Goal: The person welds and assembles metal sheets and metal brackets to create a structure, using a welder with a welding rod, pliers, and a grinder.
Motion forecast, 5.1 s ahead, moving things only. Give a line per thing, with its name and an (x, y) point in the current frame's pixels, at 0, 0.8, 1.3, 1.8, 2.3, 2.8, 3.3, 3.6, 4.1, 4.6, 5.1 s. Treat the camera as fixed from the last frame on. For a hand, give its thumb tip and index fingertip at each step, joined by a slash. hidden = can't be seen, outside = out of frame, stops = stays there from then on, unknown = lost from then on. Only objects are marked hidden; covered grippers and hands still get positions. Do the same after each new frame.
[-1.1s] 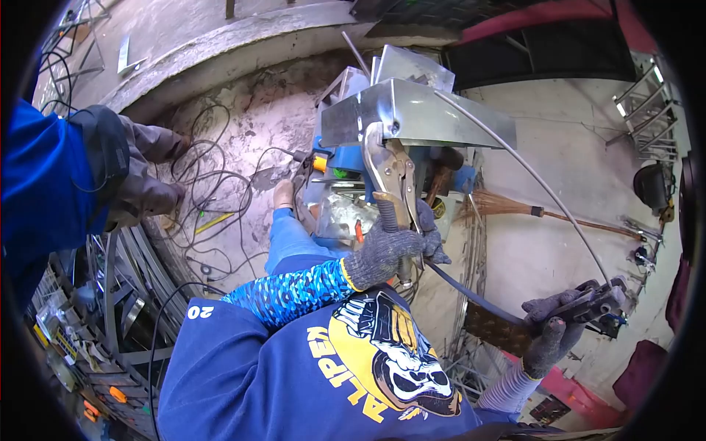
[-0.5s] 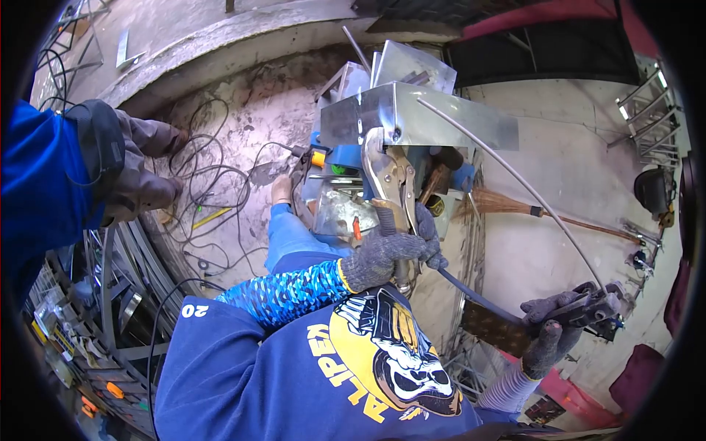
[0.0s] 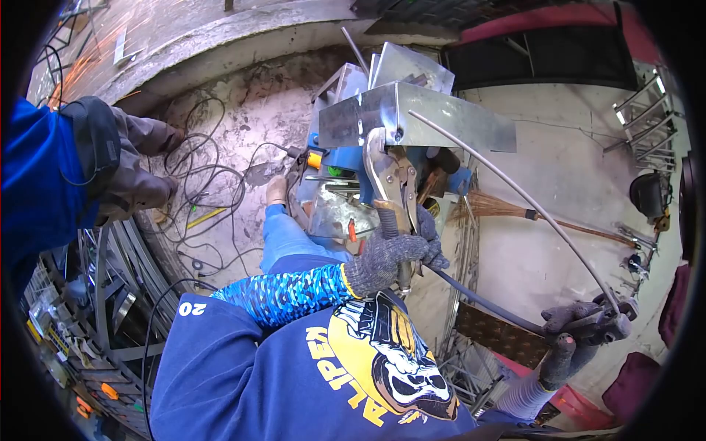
locking pliers: (392, 185) (397, 182) (443, 166) (428, 127) (424, 131) (397, 142) (381, 149) (379, 144) (377, 143) (372, 148) (372, 148)
electrode holder with welding rod: (593, 324) (608, 320) (578, 331) (556, 313) (558, 304) (551, 268) (530, 247) (527, 248) (527, 260) (523, 256) (517, 265)
left hand: (424, 248)/(429, 230) (431, 254)/(428, 231) (461, 228)/(464, 211) (435, 179)/(435, 159) (437, 178)/(435, 157) (419, 189)/(414, 174) (412, 198)/(404, 179) (415, 193)/(404, 176) (410, 192)/(404, 173) (403, 200)/(400, 180) (406, 195)/(400, 186)
right hand: (565, 339)/(591, 297) (585, 333)/(595, 301) (562, 334)/(568, 313) (543, 318)/(544, 301) (546, 308)/(544, 292) (536, 279)/(529, 265) (511, 257)/(503, 247) (512, 256)/(512, 243) (508, 269)/(512, 254) (500, 267)/(500, 252) (506, 270)/(504, 260)

